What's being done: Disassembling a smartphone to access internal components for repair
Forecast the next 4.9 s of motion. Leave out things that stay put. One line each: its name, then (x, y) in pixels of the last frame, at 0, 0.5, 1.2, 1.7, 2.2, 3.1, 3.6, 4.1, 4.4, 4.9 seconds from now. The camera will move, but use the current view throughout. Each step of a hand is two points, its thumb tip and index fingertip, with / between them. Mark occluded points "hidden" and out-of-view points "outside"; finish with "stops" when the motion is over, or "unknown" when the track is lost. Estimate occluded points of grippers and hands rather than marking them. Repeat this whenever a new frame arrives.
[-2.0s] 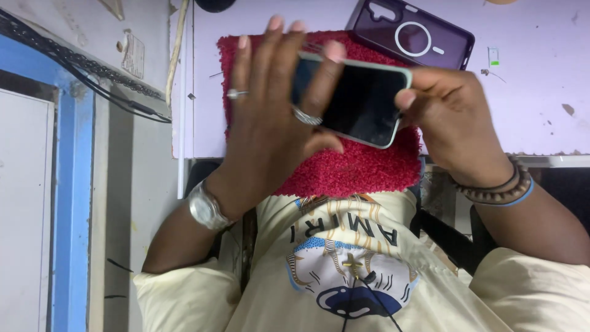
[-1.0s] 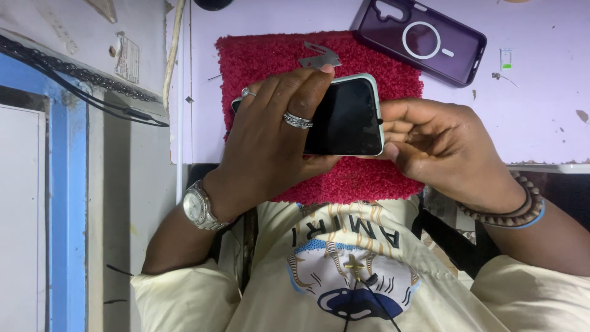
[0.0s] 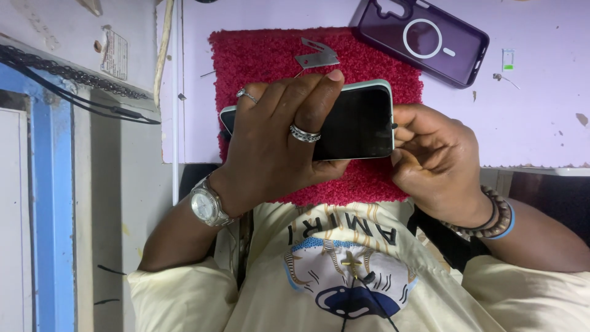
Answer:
smartphone body with black screen: (328, 123) (332, 119) (367, 151) (362, 161) (383, 171) (329, 101) (332, 102) (347, 71) (374, 89) (386, 96)
mint green phone back cover: (352, 86) (350, 77) (395, 149) (396, 159) (423, 164) (331, 83) (335, 82) (374, 100) (400, 119) (406, 129)
left hand: (360, 144)/(335, 80) (347, 160)/(331, 75) (393, 217)/(385, 86) (392, 214)/(383, 101) (404, 218)/(394, 115) (351, 160)/(350, 100) (358, 158)/(350, 101) (355, 156)/(302, 44) (359, 162)/(328, 66) (363, 158)/(338, 75)
right hand: (396, 156)/(373, 122) (393, 165)/(373, 134) (398, 197)/(393, 134) (393, 202)/(387, 134) (408, 195)/(410, 109) (360, 161)/(388, 122) (355, 156)/(383, 108) (384, 151)/(385, 88) (408, 116)/(443, 29) (420, 117)/(439, 48)

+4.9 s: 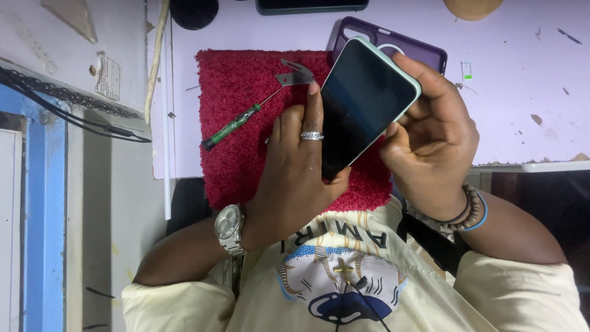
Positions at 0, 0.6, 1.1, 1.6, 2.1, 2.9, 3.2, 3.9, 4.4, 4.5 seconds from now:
smartphone body with black screen: (360, 106) (362, 110) (363, 108) (340, 72) (361, 82) (362, 89) (370, 80) (385, 80) (344, 88) (342, 91)
mint green phone back cover: (380, 135) (382, 137) (382, 135) (365, 89) (358, 82) (359, 87) (366, 80) (378, 77) (332, 98) (330, 99)
left hand: (345, 165)/(315, 89) (348, 168)/(318, 91) (348, 165)/(318, 88) (349, 143)/(284, 67) (357, 179)/(346, 106) (329, 175)/(331, 106) (325, 164)/(327, 106) (332, 167)/(340, 104) (324, 144)/(319, 77) (322, 144)/(319, 77)
right hand: (391, 123)/(399, 63) (403, 104)/(409, 70) (408, 91)/(408, 67) (335, 144)/(337, 85) (357, 126)/(347, 77) (347, 138)/(350, 64) (337, 148)/(342, 81) (339, 160)/(340, 93) (333, 177)/(365, 55) (331, 177)/(363, 57)

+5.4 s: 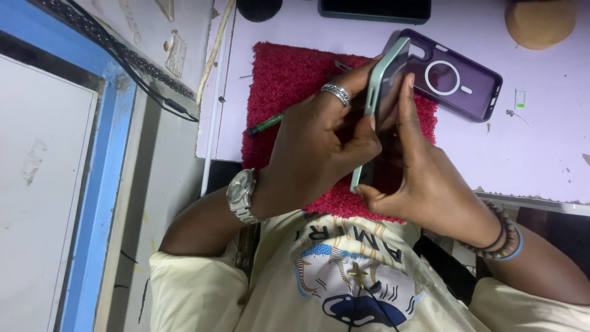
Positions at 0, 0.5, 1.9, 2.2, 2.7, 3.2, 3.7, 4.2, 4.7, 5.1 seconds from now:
smartphone body with black screen: (387, 106) (386, 90) (384, 89) (387, 89) (408, 80) (406, 77) (410, 75) (416, 80) (399, 111) (397, 111)
mint green phone back cover: (371, 109) (371, 92) (362, 88) (369, 89) (375, 71) (359, 73) (348, 73) (344, 78) (336, 117) (324, 107)
left hand: (370, 125)/(385, 67) (378, 142)/(386, 86) (360, 129)/(375, 93) (368, 127)/(385, 83) (355, 108)/(366, 77) (344, 104)/(346, 62) (334, 109)/(332, 60) (312, 92)/(319, 69) (333, 137)/(328, 108) (333, 143)/(279, 87)
right hand: (361, 190)/(412, 75) (367, 176)/(400, 81) (366, 180)/(394, 88) (370, 178)/(399, 84) (386, 177)/(420, 75) (398, 163)/(416, 73) (418, 157)/(396, 82) (428, 152)/(410, 80) (432, 164)/(402, 108) (420, 143)/(405, 104)

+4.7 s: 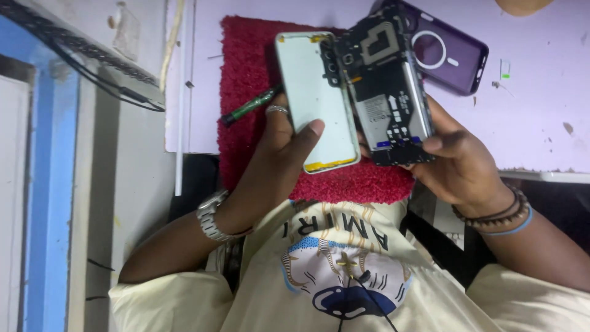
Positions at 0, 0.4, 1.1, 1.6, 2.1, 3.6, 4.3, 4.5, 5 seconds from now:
smartphone body with black screen: (385, 90) (384, 91) (395, 109) (389, 112) (361, 108) (328, 92) stops
mint green phone back cover: (318, 101) (304, 89) (319, 86) (266, 81) stops
green precision screwdriver: (254, 104) (254, 104) (254, 104) (261, 80) (289, 66) (392, 105) (392, 100) (388, 104) (381, 106)
left hand: (317, 124)/(308, 91) (317, 130)/(253, 69) (344, 165)/(331, 113) (236, 111)/(242, 117) (267, 116)/(260, 85) (336, 169)/(331, 125) stops
right hand: (422, 147)/(388, 87) (410, 125)/(391, 83) (397, 155)/(433, 90) (384, 190)/(413, 87) (357, 181)/(386, 93) (391, 122)/(403, 95) (387, 116)/(402, 89) (388, 118)/(398, 96) (380, 134)/(432, 94)

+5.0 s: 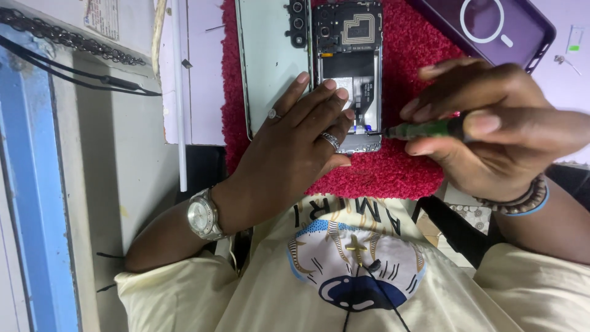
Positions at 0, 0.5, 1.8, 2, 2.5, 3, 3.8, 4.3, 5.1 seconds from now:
green precision screwdriver: (426, 130) (416, 131) (417, 130) (422, 126) (419, 125) (412, 119) (417, 111) (431, 108) (434, 114)
left hand: (351, 165)/(351, 116) (350, 165)/(352, 115) (359, 158)/(359, 126) (356, 151)/(358, 130) (349, 149)/(359, 130) (349, 159)/(357, 129) (362, 162)/(358, 130) (366, 162)/(359, 127) (288, 96)/(281, 105)
right hand: (411, 146)/(494, 118) (497, 136)/(435, 137) (424, 142)/(469, 115) (418, 134)/(483, 120) (418, 145)/(487, 102) (425, 139)/(479, 95) (426, 115)/(478, 86) (447, 113)/(511, 76) (442, 117)/(497, 84)

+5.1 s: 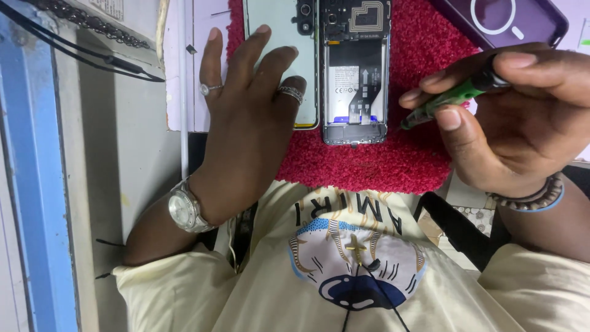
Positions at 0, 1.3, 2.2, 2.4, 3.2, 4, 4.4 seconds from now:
green precision screwdriver: (446, 100) (435, 132) (434, 109) (436, 122) (435, 113) (434, 114) (440, 113)
left hand: (295, 84)/(287, 94) (342, 137)/(346, 136) (332, 148)/(344, 136) (342, 142)/(343, 137) (350, 157)/(347, 132) (344, 148)/(348, 132) (341, 144)/(344, 133)
right hand: (453, 106)/(512, 69) (446, 155)/(482, 119) (459, 127)/(500, 85) (443, 133)/(498, 105) (447, 117)/(498, 86) (448, 118)/(491, 92) (459, 116)/(508, 86)

